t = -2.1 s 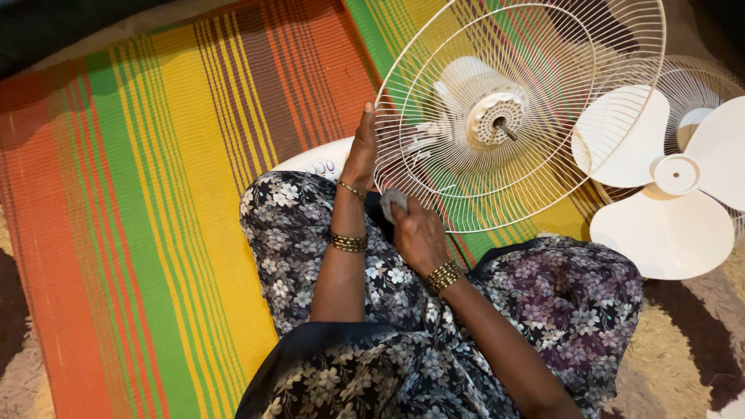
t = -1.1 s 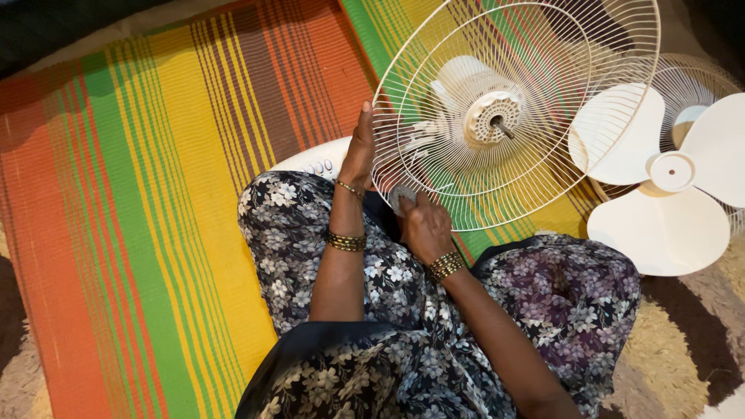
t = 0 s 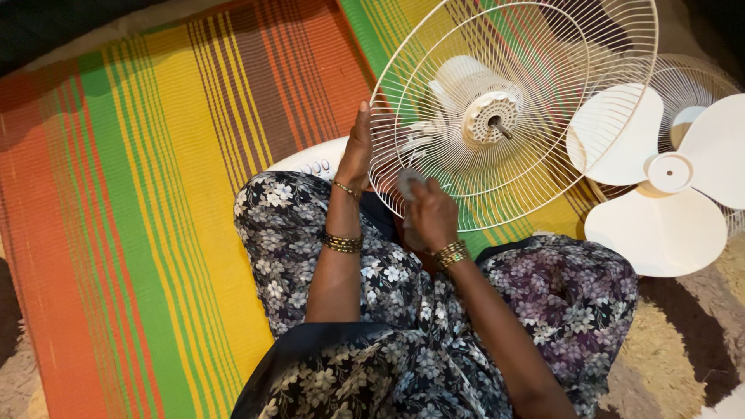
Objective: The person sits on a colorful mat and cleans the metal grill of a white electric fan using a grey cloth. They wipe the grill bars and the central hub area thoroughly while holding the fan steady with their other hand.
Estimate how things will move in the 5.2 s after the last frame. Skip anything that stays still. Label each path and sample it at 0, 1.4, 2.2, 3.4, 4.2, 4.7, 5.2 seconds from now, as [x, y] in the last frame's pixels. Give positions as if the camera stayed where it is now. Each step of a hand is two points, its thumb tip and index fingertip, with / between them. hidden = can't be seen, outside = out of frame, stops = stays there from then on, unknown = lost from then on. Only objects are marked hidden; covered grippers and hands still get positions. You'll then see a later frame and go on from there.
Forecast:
grey cloth: [409, 184] [393, 199] [395, 196] [393, 205] [407, 118] [387, 121] [420, 130]
left hand: [362, 103]/[398, 114] [355, 104]/[392, 111] [358, 102]/[398, 115] [368, 106]/[386, 109] [380, 106]/[393, 102] [368, 106]/[396, 111] [370, 105]/[396, 104]
right hand: [411, 196]/[411, 184] [400, 215]/[393, 206] [405, 205]/[396, 197] [403, 217]/[393, 207] [407, 140]/[411, 123] [390, 140]/[391, 131] [418, 138]/[424, 131]

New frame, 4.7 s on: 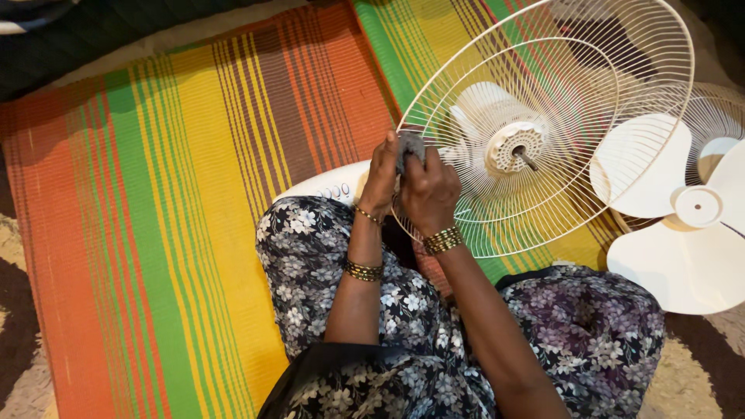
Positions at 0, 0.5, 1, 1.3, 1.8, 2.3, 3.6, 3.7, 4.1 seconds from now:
grey cloth: [409, 149] [440, 157] [483, 157] [481, 159] [432, 167] [418, 175] [406, 162] [408, 163] [451, 166]
right hand: [411, 168]/[412, 159] [439, 164]/[445, 158] [478, 175]/[483, 164] [477, 175]/[481, 162] [433, 181]/[435, 171] [423, 190]/[426, 188] [405, 186]/[406, 170] [408, 182]/[409, 169] [455, 171]/[456, 160]

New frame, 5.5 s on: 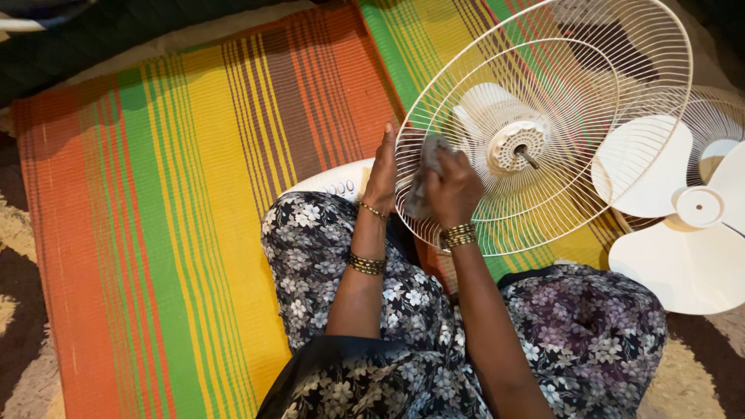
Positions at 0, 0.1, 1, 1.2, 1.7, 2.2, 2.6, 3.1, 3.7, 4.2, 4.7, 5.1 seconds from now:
grey cloth: [430, 161] [448, 161] [433, 161] [428, 160] [447, 160] [444, 161] [440, 159] [465, 160] [444, 162] [485, 159] [424, 166] [403, 176]
right hand: [437, 170]/[440, 153] [453, 166]/[456, 151] [433, 179]/[437, 157] [425, 184]/[429, 161] [448, 176]/[451, 158] [444, 175]/[449, 159] [441, 178]/[445, 157] [467, 173]/[469, 158] [443, 182]/[446, 163] [488, 175]/[491, 160] [421, 189]/[426, 173] [401, 200]/[401, 185]

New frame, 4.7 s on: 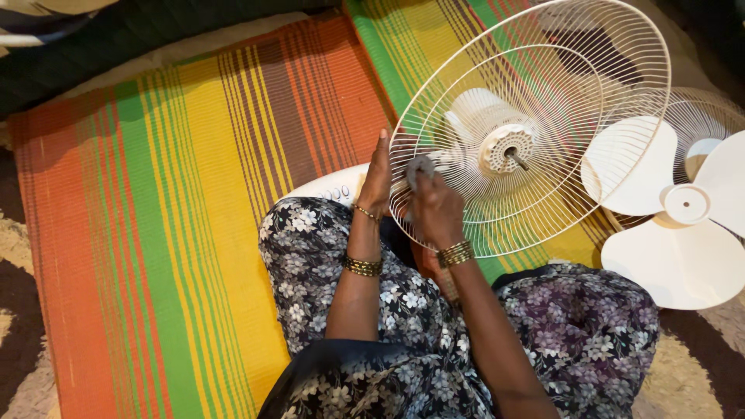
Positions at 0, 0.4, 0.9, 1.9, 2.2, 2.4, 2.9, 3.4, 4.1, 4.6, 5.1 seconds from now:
grey cloth: [419, 171] [399, 180] [456, 164] [402, 170] [420, 163] [402, 164] [409, 162] [413, 155] [418, 150] [414, 156] [418, 146]
right hand: [417, 193]/[421, 177] [397, 204]/[397, 190] [453, 180]/[458, 162] [405, 197]/[404, 173] [424, 179]/[423, 164] [411, 181]/[408, 164] [411, 183]/[411, 163] [411, 172]/[414, 157] [424, 161]/[420, 151] [416, 173]/[417, 155] [420, 162]/[420, 146]

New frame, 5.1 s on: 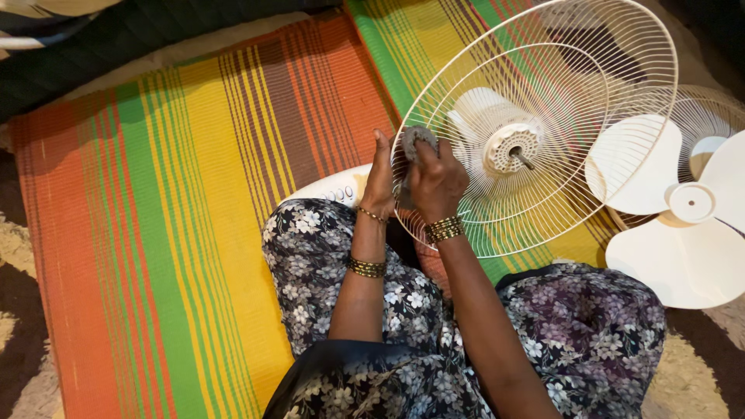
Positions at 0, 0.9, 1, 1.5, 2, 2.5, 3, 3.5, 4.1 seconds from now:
grey cloth: [417, 144] [418, 132] [422, 134] [409, 141] [448, 147] [476, 152] [470, 155] [462, 164] [438, 184]
left hand: [373, 136]/[401, 131] [374, 134]/[411, 117] [373, 131]/[410, 115] [375, 130]/[412, 123] [375, 131]/[415, 125] [376, 131]/[416, 125] [376, 130]/[417, 125] [377, 130]/[414, 130] [375, 142]/[398, 152]
right hand: [419, 161]/[419, 145] [419, 145]/[421, 141] [424, 146]/[425, 141] [410, 157]/[412, 141] [451, 158]/[455, 145] [476, 165]/[480, 151] [467, 169]/[475, 154] [456, 179]/[464, 163] [443, 198]/[441, 189]

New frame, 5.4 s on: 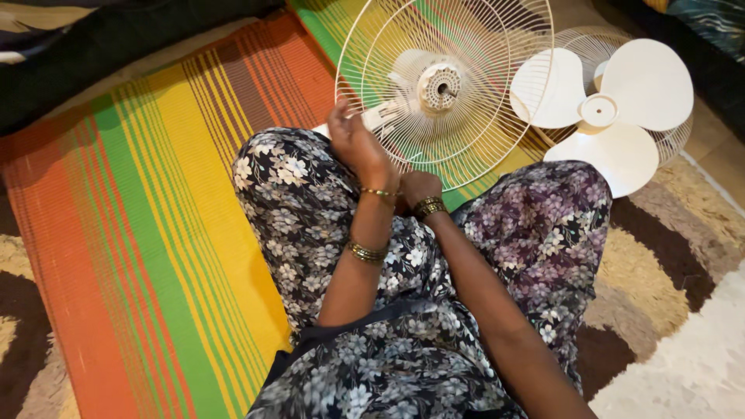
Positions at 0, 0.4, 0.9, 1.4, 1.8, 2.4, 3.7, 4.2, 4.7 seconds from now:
grey cloth: hidden [402, 186] [364, 54] [364, 58] [356, 48] [352, 51] [352, 55] [359, 56] [372, 60]
left hand: [357, 115]/[353, 103] [305, 22]/[319, 28] [338, 16]/[364, 27] [339, 20]/[374, 22] [341, 26]/[375, 31] [326, 20]/[376, 32] [331, 23]/[378, 36] stops
right hand: [396, 193]/[411, 192] [403, 196]/[411, 194] [369, 78]/[371, 61] [358, 75]/[364, 68] [355, 54]/[359, 47] [356, 49]/[359, 45] [349, 64]/[355, 51] [348, 58]/[368, 39] [373, 62]/[387, 51]

